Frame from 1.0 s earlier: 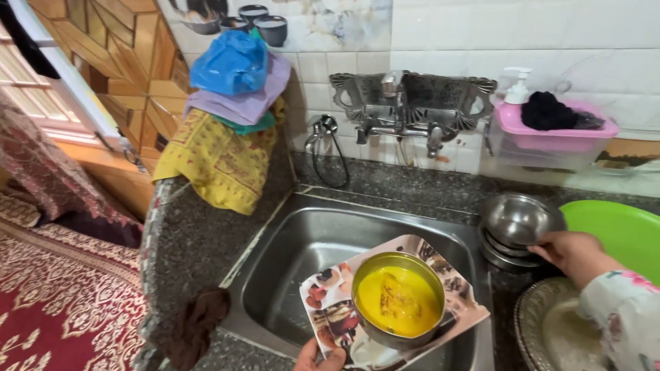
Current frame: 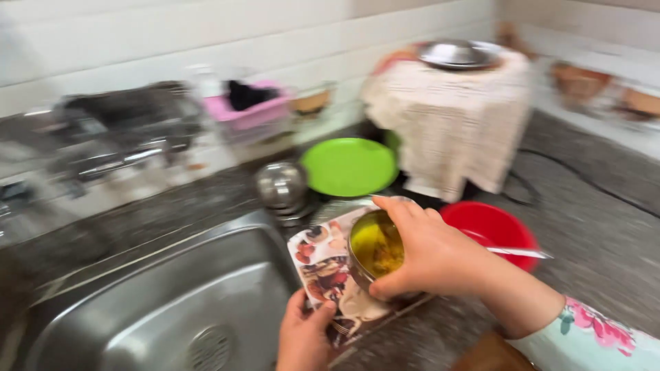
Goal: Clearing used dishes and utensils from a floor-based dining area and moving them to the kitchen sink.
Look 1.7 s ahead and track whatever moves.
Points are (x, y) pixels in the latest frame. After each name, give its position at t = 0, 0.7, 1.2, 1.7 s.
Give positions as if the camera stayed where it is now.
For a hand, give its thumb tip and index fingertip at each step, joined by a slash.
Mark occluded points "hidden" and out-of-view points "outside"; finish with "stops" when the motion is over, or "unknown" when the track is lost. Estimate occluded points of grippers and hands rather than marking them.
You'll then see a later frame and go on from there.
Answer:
printed square tray: (353, 273) outside outside outside
steel bowl with yellow curry: (384, 250) outside hidden hidden
left hand: (332, 301)/(322, 281) (633, 315)/(622, 296) outside outside
right hand: (376, 294)/(377, 195) outside unknown

